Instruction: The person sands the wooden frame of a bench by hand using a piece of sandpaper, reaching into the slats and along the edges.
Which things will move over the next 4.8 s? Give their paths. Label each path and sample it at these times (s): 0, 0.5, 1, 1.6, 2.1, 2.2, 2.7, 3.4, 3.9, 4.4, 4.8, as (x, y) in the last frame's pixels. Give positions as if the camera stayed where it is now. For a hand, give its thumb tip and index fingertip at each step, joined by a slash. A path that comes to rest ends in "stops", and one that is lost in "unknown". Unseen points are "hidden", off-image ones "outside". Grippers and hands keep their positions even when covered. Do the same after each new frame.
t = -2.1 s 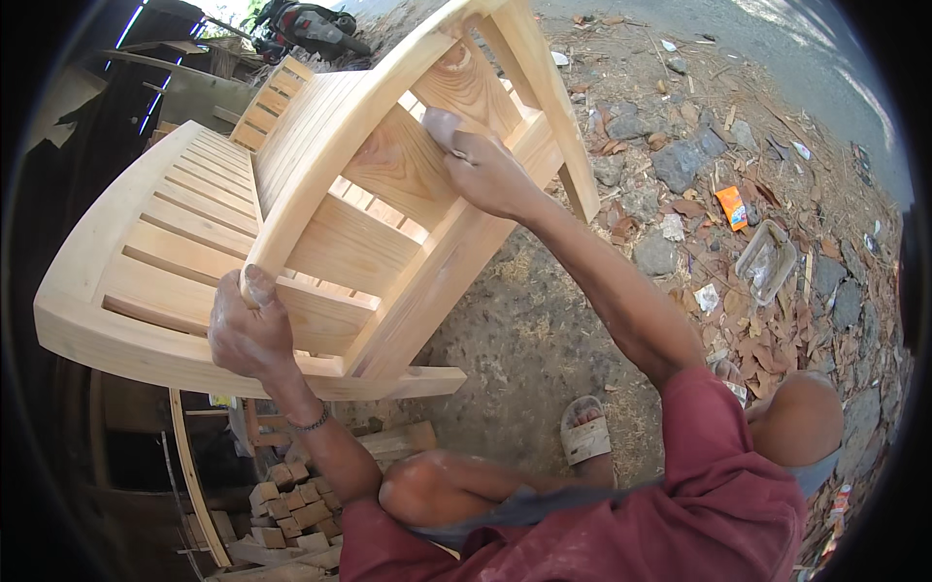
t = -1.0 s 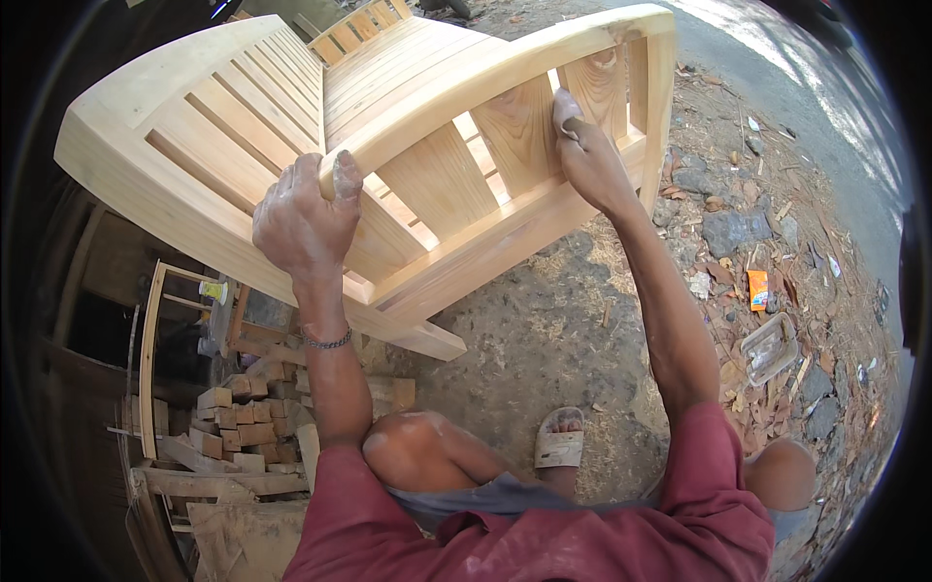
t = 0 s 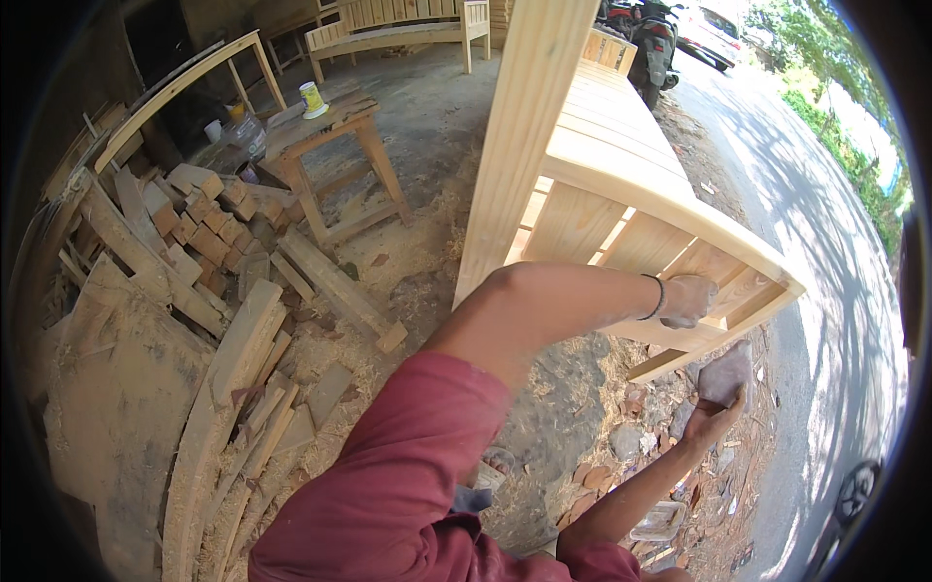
folded purple-gray sandpaper: (724, 374) (711, 378) (702, 361) (687, 269) (668, 272) (678, 255) (678, 275) (686, 253) (680, 251) (670, 263) (689, 259)
left hand: (670, 313)/(669, 308) (704, 289)/(716, 281) (664, 313)/(663, 303) (646, 168)/(609, 155) (661, 180)/(601, 174) (657, 179)/(598, 172) (664, 177)/(606, 156) (659, 177)/(606, 168) (650, 177)/(598, 169) (657, 178)/(604, 167) (666, 184)/(612, 168)
right hand: (744, 389)/(739, 375) (730, 391)/(724, 380) (718, 371)/(716, 370) (678, 273)/(701, 245) (653, 284)/(680, 250) (669, 264)/(691, 222) (670, 287)/(689, 257) (671, 262)/(691, 227) (663, 263)/(669, 219) (657, 273)/(685, 235) (671, 269)/(696, 234)

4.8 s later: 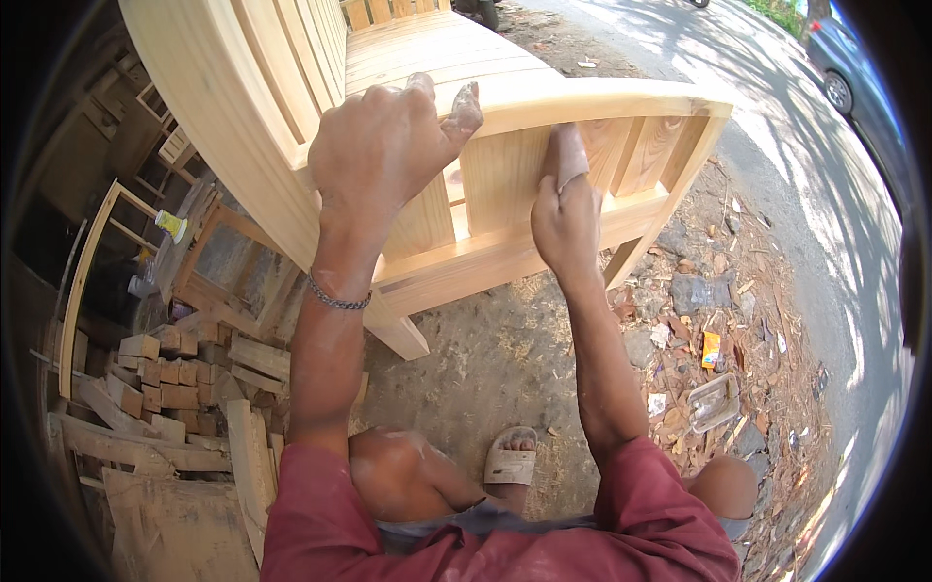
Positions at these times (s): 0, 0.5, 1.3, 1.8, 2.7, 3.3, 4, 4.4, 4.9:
folded purple-gray sandpaper: (566, 153) (571, 155) (559, 154) (558, 148) (557, 169) (502, 253) (588, 272) (584, 271) (594, 260)
left hand: (469, 95)/(408, 120) (468, 96)/(410, 113) (451, 97)/(395, 121) (454, 98)/(399, 124) (456, 89)/(392, 114) (437, 95)/(398, 99) (500, 226)/(512, 210) (517, 178)/(514, 141) (524, 251)/(519, 221)
right hand: (550, 176)/(559, 121) (553, 184)/(560, 133) (548, 179)/(552, 127) (549, 169)/(548, 110) (546, 189)/(543, 147) (538, 265)/(518, 227) (596, 311)/(587, 269) (591, 307)/(583, 268) (591, 283)/(588, 250)

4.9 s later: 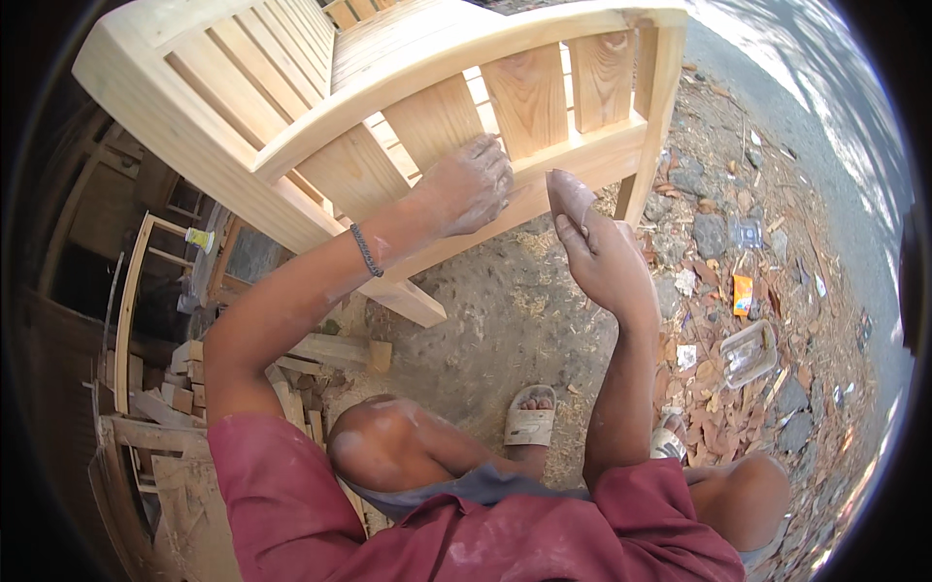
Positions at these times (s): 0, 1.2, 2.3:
folded purple-gray sandpaper: (569, 198) (419, 143) (417, 136)
left hand: (503, 199)/(496, 171) (196, 89)/(135, 114) (217, 87)/(171, 89)
right hand: (567, 221)/(564, 188) (409, 184)/(406, 147) (402, 172)/(404, 135)

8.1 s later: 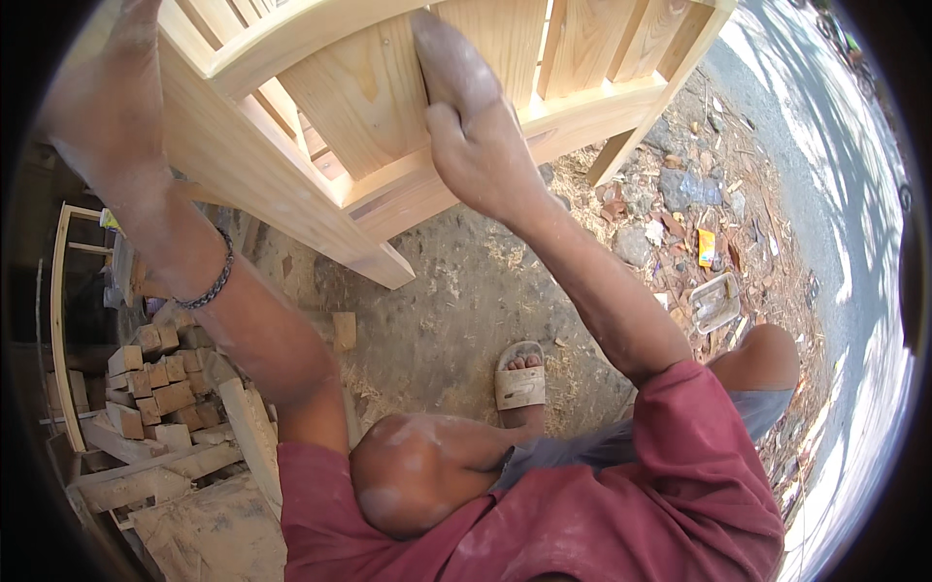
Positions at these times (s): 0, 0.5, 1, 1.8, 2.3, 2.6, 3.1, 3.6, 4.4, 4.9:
folded purple-gray sandpaper: (453, 65) (485, 187) (558, 177) (570, 167) (329, 166) (321, 193) (280, 141) (261, 120) (258, 132) (257, 145)
right hand: (438, 95)/(413, 51) (496, 238)/(450, 175) (561, 209)/(548, 158) (573, 184)/(566, 145) (328, 220)/(311, 118) (295, 223)/(297, 131) (276, 183)/(281, 131) (275, 197)/(276, 116) (281, 190)/(281, 111) (243, 180)/(253, 147)

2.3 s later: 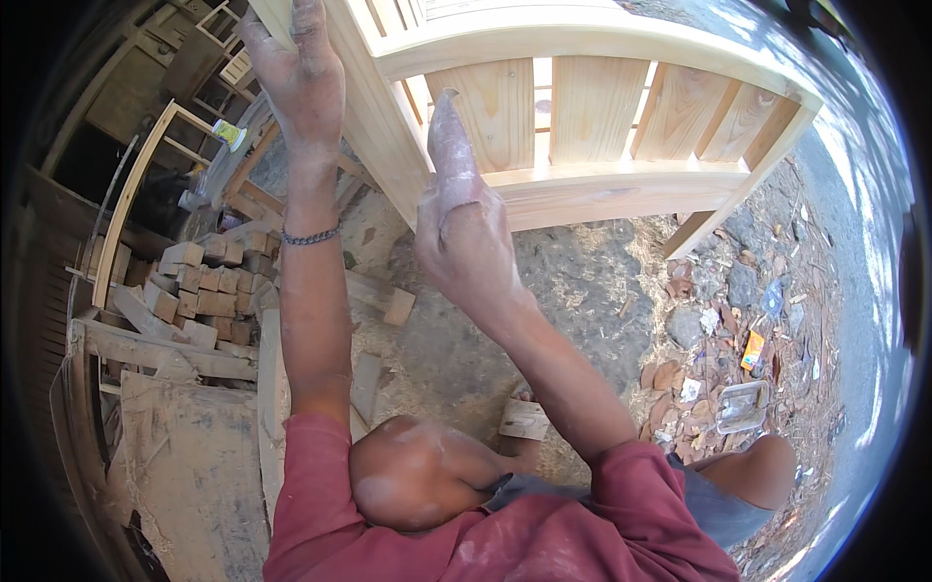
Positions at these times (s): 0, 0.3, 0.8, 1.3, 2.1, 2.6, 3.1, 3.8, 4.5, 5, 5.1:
folded purple-gray sandpaper: (453, 150) (438, 170) (418, 116) (408, 94) (403, 102) (402, 112) (439, 153) (439, 162) (436, 154) (439, 163) (439, 153)
left hand: (289, 0)/outside (320, 15)/(312, 0) (308, 18)/(318, 9) (309, 19)/(325, 14) (307, 18)/(321, 15) (311, 18)/(330, 17) (317, 20)/(328, 12) (307, 22)/(327, 22) (311, 21)/(329, 15) stops
right hand: (437, 192)/(451, 107) (408, 185)/(435, 114) (406, 147)/(420, 108) (400, 158)/(420, 95) (407, 154)/(426, 93) (382, 133)/(397, 112) (408, 172)/(439, 113) (406, 183)/(439, 120) (397, 184)/(440, 105) (398, 196)/(442, 111) (404, 194)/(443, 111)

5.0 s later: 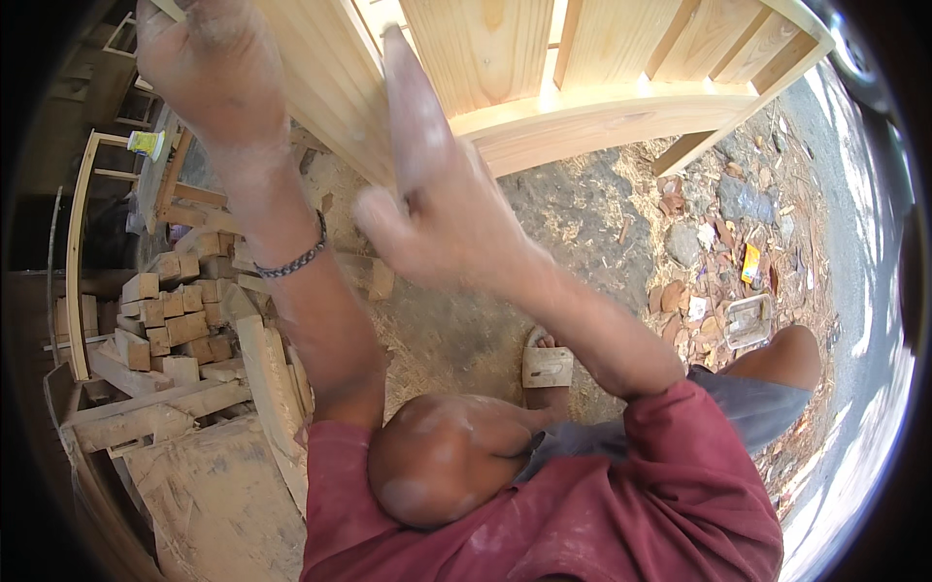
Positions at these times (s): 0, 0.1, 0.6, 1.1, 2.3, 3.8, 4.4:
folded purple-gray sandpaper: (415, 111) (411, 96) (416, 109) (417, 126) (407, 140) (623, 217) (607, 236)
left hand: outside outside outside outside outside (539, 244)/(519, 183) (581, 317)/(617, 221)
right hand: (366, 170)/(406, 38) (372, 163)/(404, 40) (389, 164)/(410, 46) (383, 171)/(419, 34) (347, 165)/(385, 44) (622, 242)/(620, 206) (613, 273)/(594, 229)

